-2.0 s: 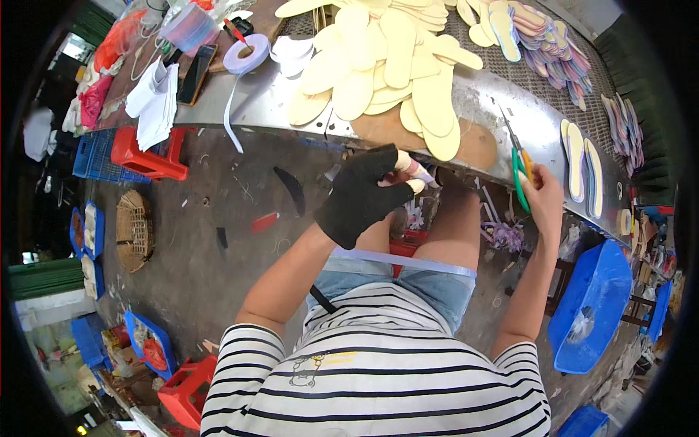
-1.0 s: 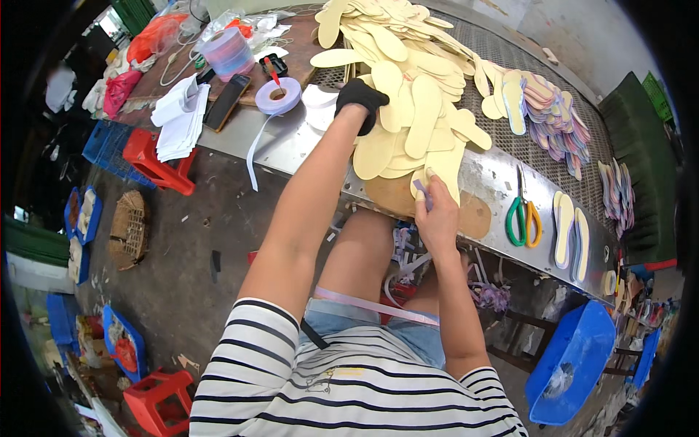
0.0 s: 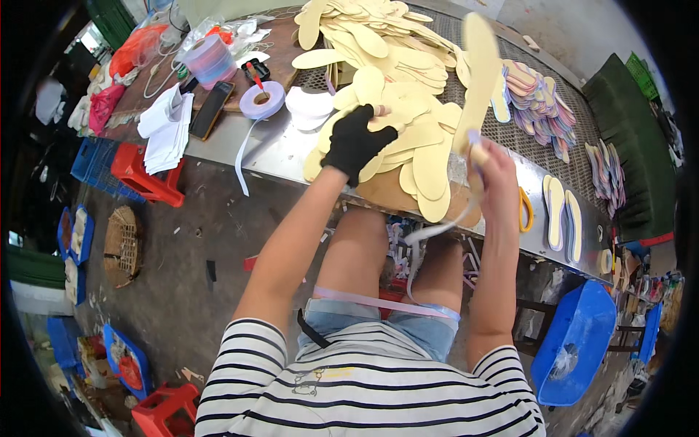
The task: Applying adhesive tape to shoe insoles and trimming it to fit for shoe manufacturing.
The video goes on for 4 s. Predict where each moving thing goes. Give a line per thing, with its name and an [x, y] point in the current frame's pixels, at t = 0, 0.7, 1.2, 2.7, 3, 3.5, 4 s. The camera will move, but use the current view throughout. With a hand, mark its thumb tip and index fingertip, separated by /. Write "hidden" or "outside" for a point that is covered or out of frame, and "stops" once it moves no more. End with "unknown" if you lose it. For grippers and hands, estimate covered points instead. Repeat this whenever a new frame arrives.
pale yellow insole: [477, 85] [408, 212] [404, 216] [410, 209] [407, 210] [392, 202] [394, 187]
long lavender tape strip: [426, 233] [434, 274] [430, 272] [439, 266] [432, 289] [430, 278] [428, 274]
left hand: [391, 132]/[383, 112] [408, 226]/[407, 203] [408, 233]/[404, 207] [416, 228]/[416, 200] [435, 212]/[439, 185] [415, 183]/[413, 164] [419, 209]/[418, 173]
right hand: [477, 146]/[468, 148] [466, 226]/[460, 219] [461, 223]/[460, 217] [448, 223]/[443, 213] [439, 211]/[439, 211] [437, 226]/[438, 221] [427, 211]/[427, 213]

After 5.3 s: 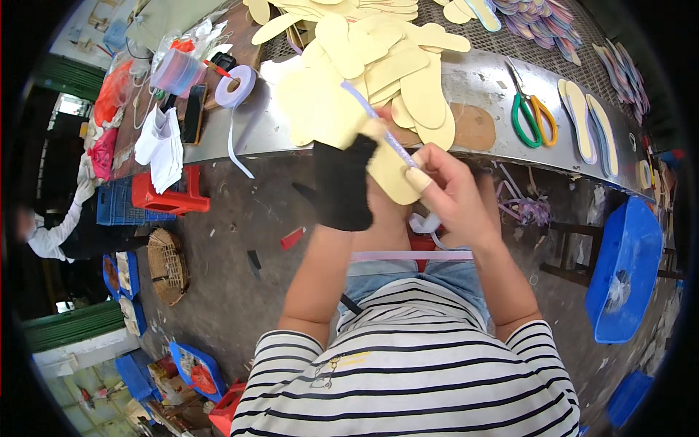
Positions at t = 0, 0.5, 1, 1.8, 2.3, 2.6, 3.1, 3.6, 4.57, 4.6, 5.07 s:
scissors with green and orange handles: [528, 107] [528, 107] [528, 107] [528, 107] [528, 107] [528, 107] [520, 104] [490, 217] [510, 143] stops
pale yellow insole: [355, 133] [391, 210] [369, 220] [382, 173] [353, 156] [347, 156] [364, 215] [377, 195] [397, 167] [398, 167] [402, 159]
long lavender tape strip: [426, 224] [438, 198] [449, 202] [451, 242] [432, 175] [418, 192] [428, 212] [432, 211] [477, 234] [476, 234] [446, 257]
left hand: [369, 119]/[360, 99] [398, 220]/[395, 205] [377, 210]/[383, 201] [401, 137]/[394, 127] [358, 147]/[374, 135] [352, 147]/[362, 133] [354, 185]/[369, 191] [353, 164]/[373, 163] [416, 165]/[416, 157] [418, 166]/[418, 158] [421, 163]/[422, 158]
right hand: [414, 173]/[419, 177] [444, 169]/[445, 166] [462, 203]/[465, 191] [409, 189]/[416, 189] [418, 183]/[417, 168] [419, 182]/[417, 174] [528, 119]/[538, 108] [479, 229]/[489, 208] [470, 174]/[475, 161] [459, 184]/[460, 174] [431, 199]/[448, 195]

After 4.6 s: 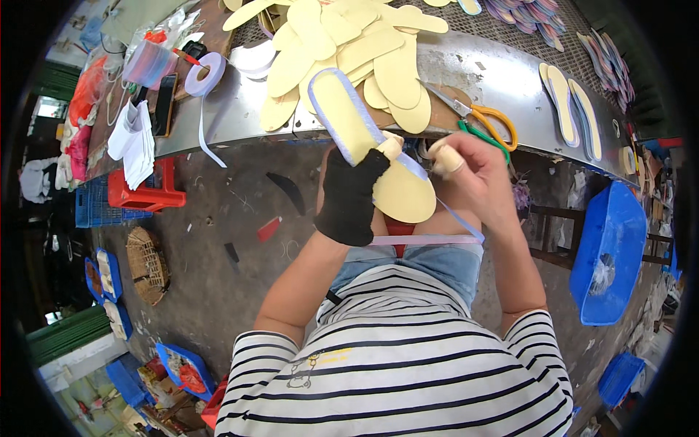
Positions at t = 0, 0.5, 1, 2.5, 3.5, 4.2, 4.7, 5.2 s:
pale yellow insole: [370, 147] [372, 139] [398, 179] [397, 167] [409, 96] [587, 111] stops
long lavender tape strip: [457, 216] [425, 241] [448, 200] [445, 206] [412, 198] [434, 183] [429, 195] [402, 180]
left hand: [392, 145]/[392, 138] [395, 143]/[396, 138] [398, 143]/[404, 136] [382, 126]/[390, 119] [364, 141]/[377, 145] [344, 129]/[355, 113] [380, 133]/[392, 133] [353, 127]/[356, 119]
right hand: [436, 165]/[437, 154] [406, 180]/[425, 176] [416, 124]/[427, 133] [413, 124]/[417, 137] [432, 131]/[427, 116] [593, 121]/[592, 118] [463, 146]/[452, 139] [438, 122]/[435, 112]

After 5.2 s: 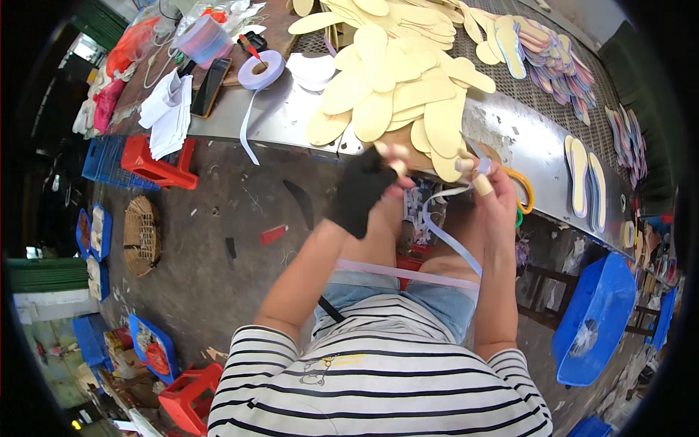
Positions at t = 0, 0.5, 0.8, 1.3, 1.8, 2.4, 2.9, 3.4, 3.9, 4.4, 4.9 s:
pale yellow insole: hidden hidden hidden hidden [396, 35] [375, 75] [395, 166] [410, 173] [412, 171] [411, 179] [405, 163]
long lavender tape strip: [431, 222] [451, 200] [440, 171] [424, 174] [443, 198] [453, 301] [443, 228] [448, 229] [452, 221] [445, 219] [453, 233]
left hand: [399, 164]/[402, 157] [393, 77]/[360, 55] [372, 60]/[361, 56] [348, 37]/[349, 37] [359, 84]/[346, 68] [334, 81]/[313, 38] [377, 164]/[378, 139] [403, 177]/[402, 153] [409, 174]/[409, 150] [422, 163]/[429, 136] [410, 146]/[414, 118]
right hand: [474, 178]/[473, 168] [457, 139]/[456, 136] [419, 121]/[413, 117] [405, 96]/[401, 81] [454, 97]/[445, 88] [471, 174]/[476, 166] [453, 167]/[444, 145] [453, 172]/[451, 163] [456, 165]/[457, 159] [438, 166]/[439, 166] [434, 186]/[436, 184]

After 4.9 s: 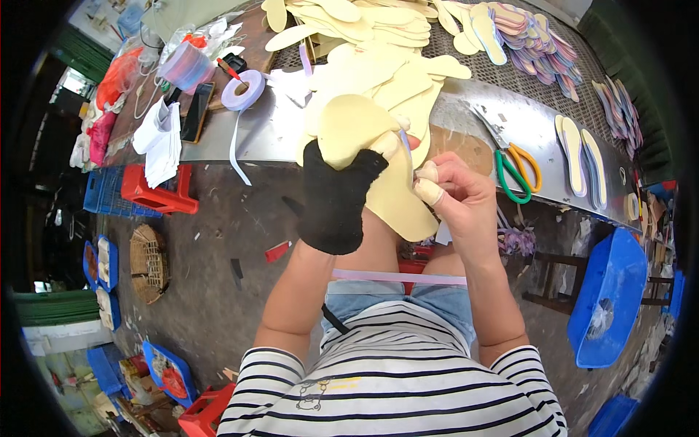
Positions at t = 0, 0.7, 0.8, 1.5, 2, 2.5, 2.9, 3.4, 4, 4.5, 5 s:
pale yellow insole: [382, 166] [350, 132] [347, 134] [365, 134] [415, 153] [416, 161] [371, 140] [402, 194] [378, 242] [381, 220] [374, 200]
long lavender tape strip: [442, 232] [423, 224] [423, 226] [423, 216] [447, 258] [450, 260] [447, 240] [481, 242] [467, 211] [416, 225] [410, 213]
left hand: [384, 149]/[386, 120] [365, 135]/[376, 119] [363, 135]/[373, 119] [397, 148]/[390, 130] [430, 185]/[426, 161] [438, 203]/[432, 172] [413, 164]/[404, 146] [391, 193]/[377, 152] [396, 245]/[404, 228] [388, 208]/[391, 192] [393, 167]/[386, 154]
right hand: [417, 186]/[419, 183] [413, 181]/[408, 176] [411, 187]/[407, 184] [415, 204]/[416, 206] [437, 179]/[437, 189] [438, 158]/[443, 162] [422, 187]/[420, 186] [440, 200]/[443, 192] [485, 208]/[488, 195] [413, 230]/[418, 223] [410, 217]/[413, 217]

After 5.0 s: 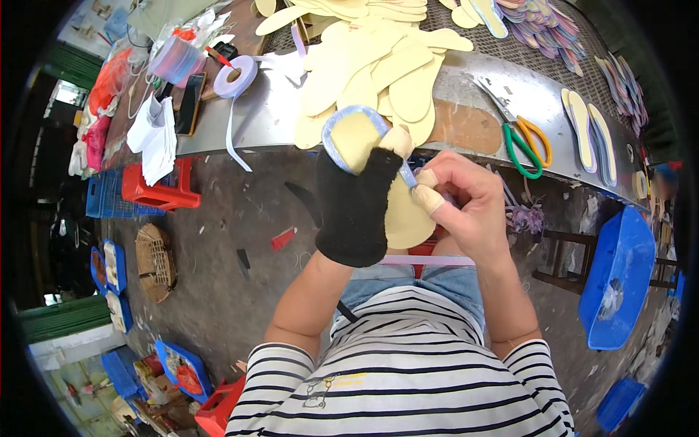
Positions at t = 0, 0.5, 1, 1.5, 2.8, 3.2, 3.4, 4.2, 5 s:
scissors with green and orange handles: [517, 131] [517, 131] [517, 131] [514, 128] [500, 120] stops
pale yellow insole: [380, 175] [350, 153] [366, 172] [349, 191] [382, 162] [425, 173] [445, 201] [416, 173] [404, 162]
long lavender tape strip: [421, 188] [443, 184] [437, 206] [427, 190] [452, 259] [478, 206] [489, 207] [445, 265] [454, 161]
left hand: [400, 137]/[391, 125] [360, 131]/[379, 124] [389, 171]/[390, 163] [325, 149]/[352, 157] [411, 161]/[403, 146] [452, 199]/[445, 176] [465, 221]/[459, 185] [404, 95]/[413, 106] [380, 80]/[399, 83]
right hand: [421, 192]/[424, 192] [430, 154]/[427, 151] [426, 170]/[422, 165] [531, 152]/[537, 137] [446, 178]/[453, 179] [472, 149]/[470, 144] [454, 123]/[457, 134] [433, 148]/[444, 167] [432, 197]/[437, 203]

